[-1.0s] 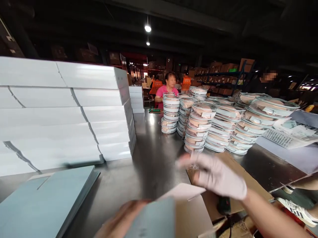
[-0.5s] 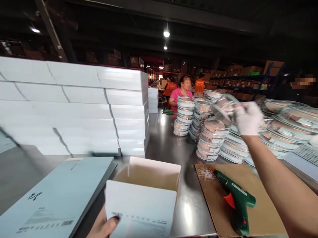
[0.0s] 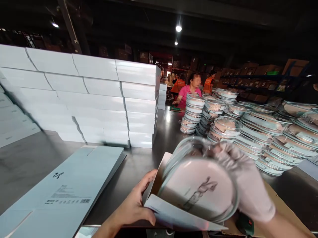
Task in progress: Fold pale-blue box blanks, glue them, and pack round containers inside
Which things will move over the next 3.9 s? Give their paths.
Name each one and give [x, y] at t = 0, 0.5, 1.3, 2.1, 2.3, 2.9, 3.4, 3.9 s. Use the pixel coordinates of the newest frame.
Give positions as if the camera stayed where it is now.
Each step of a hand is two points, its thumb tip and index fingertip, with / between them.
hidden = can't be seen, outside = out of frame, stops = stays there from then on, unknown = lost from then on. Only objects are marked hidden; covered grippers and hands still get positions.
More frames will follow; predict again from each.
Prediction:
pale-blue cardboard box: [171, 205] [170, 197] [165, 192] [179, 184] [177, 185] [172, 192] stops
green hot glue gun: [244, 223] [244, 223] [245, 201] [228, 197] [220, 196] [232, 195] [244, 194] [244, 194]
round clear container: [216, 134] [169, 187] hidden hidden hidden hidden hidden hidden
left hand: [157, 224]/[160, 171] [142, 216]/[150, 186] [151, 199]/[153, 180] [170, 198]/[173, 177] [168, 195]/[170, 176] [153, 207]/[160, 182] [156, 205]/[153, 181] [157, 200]/[162, 195]

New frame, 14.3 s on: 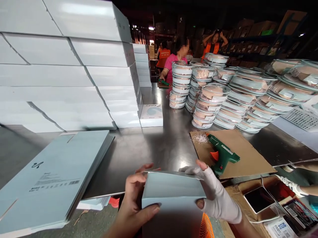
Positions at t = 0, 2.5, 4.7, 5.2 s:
pale-blue cardboard box: [172, 202] [158, 165] [171, 154] [164, 159]
green hot glue gun: [223, 152] [223, 152] hidden [208, 163]
round clear container: [215, 92] [172, 142] hidden hidden
left hand: [154, 203]/[147, 182] [146, 175]/[147, 146] [165, 167]/[168, 150] [156, 163]/[158, 149]
right hand: [202, 206]/[197, 161] [199, 120]/[189, 122] unknown

